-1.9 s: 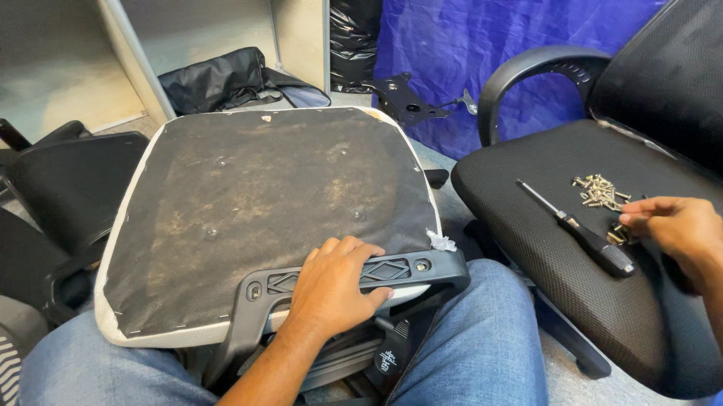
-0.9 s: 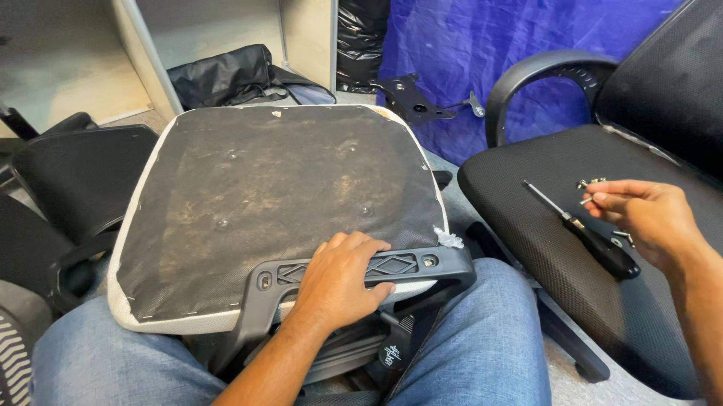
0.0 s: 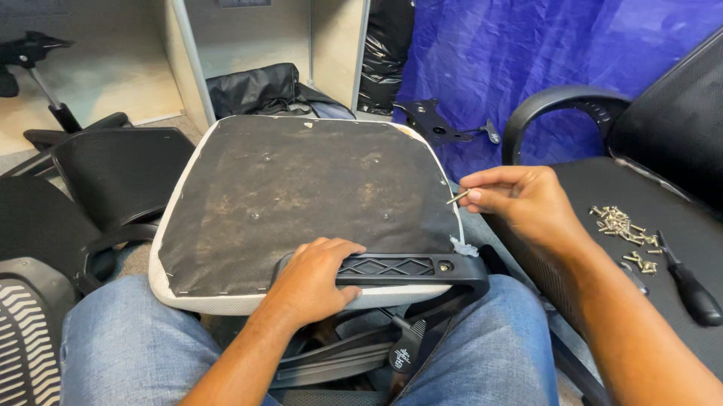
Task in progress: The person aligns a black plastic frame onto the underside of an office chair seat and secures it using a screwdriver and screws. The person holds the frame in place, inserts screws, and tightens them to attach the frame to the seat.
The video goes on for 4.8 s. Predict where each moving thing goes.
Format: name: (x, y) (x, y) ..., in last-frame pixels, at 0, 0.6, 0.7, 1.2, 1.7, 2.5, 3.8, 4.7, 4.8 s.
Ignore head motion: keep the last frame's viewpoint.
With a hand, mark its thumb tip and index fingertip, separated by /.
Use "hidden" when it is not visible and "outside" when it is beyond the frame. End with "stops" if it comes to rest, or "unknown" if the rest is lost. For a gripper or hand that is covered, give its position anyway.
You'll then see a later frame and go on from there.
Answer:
small metal screw: (458, 197) (332, 243) (329, 245) (347, 253) (334, 246) hidden (346, 262) stops
left hand: (356, 294)/(359, 251) (314, 299)/(301, 243) (314, 296)/(299, 241) (272, 302)/(293, 246) (279, 302)/(294, 246) (215, 234)/(163, 222) (218, 237)/(167, 224) (283, 277)/(287, 261) (283, 278)/(287, 263)
right hand: (473, 195)/(466, 184) (345, 238)/(339, 229) (340, 239)/(335, 231) (354, 237)/(345, 247) (315, 286)/(310, 243) (314, 296)/(315, 251) (319, 290)/(320, 247) (359, 257)/(359, 246) (356, 259)/(356, 247)

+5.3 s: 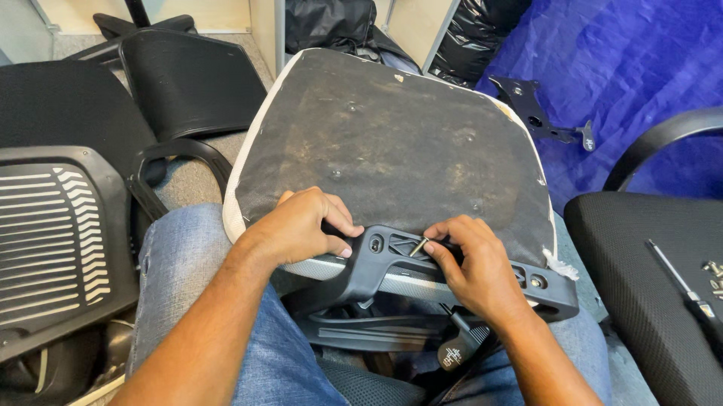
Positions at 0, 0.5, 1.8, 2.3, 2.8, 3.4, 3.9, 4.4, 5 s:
small metal screw: (418, 247) (424, 228) (418, 217) (424, 209) (424, 211) hidden hidden hidden hidden
left hand: (350, 257)/(361, 235) (338, 290)/(373, 222) (343, 287)/(365, 222) (346, 284)/(353, 244) (357, 357)/(359, 229) (352, 319)/(378, 216) stops
right hand: (428, 245)/(430, 233) (433, 231)/(438, 226) (430, 206)/(441, 214) (435, 200)/(445, 212) (437, 201)/(445, 212) (436, 279)/(424, 302) (417, 274)/(405, 285) (412, 274)/(409, 284) (379, 333)/(382, 337)

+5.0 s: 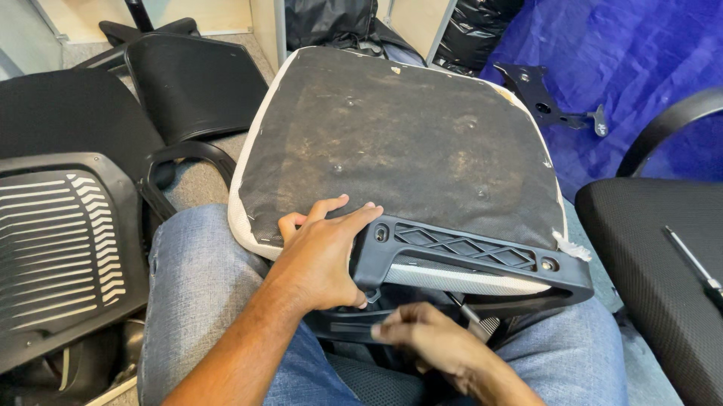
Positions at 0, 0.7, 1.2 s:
small metal screw: hidden (410, 230) (386, 227)
right hand: (387, 324)/(390, 328) (409, 236)/(411, 228) (394, 223)/(391, 211)

